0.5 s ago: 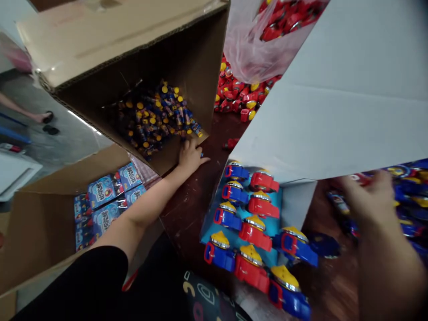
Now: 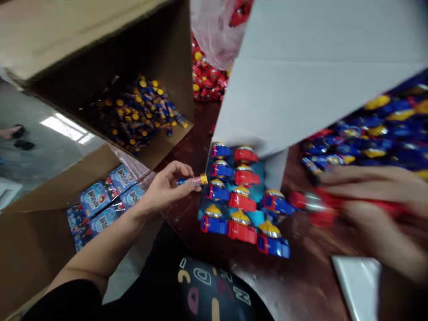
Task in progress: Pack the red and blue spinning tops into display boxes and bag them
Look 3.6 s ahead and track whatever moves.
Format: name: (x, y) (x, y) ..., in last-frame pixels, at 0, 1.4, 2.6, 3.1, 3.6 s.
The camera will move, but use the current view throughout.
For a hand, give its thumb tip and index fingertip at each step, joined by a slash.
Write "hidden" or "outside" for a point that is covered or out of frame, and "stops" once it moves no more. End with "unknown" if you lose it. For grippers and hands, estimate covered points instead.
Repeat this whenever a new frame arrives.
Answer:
red spinning top launcher: (324, 207) (349, 154) (269, 161) stops
small candy tube with yellow cap: (194, 181) (293, 159) hidden hidden hidden
red spinning top launcher: hidden hidden hidden (361, 191) (302, 217)
small candy tube with yellow cap: hidden hidden hidden (214, 174) (245, 209)
left hand: (195, 182)/(192, 175) (272, 176)/(272, 153) (175, 132)/(168, 117) (211, 181)/(217, 171) (240, 213)/(261, 204)
right hand: (298, 198)/(295, 195) (327, 168)/(333, 132) (265, 168)/(264, 154) (333, 208)/(407, 151) (273, 231)/(282, 194)

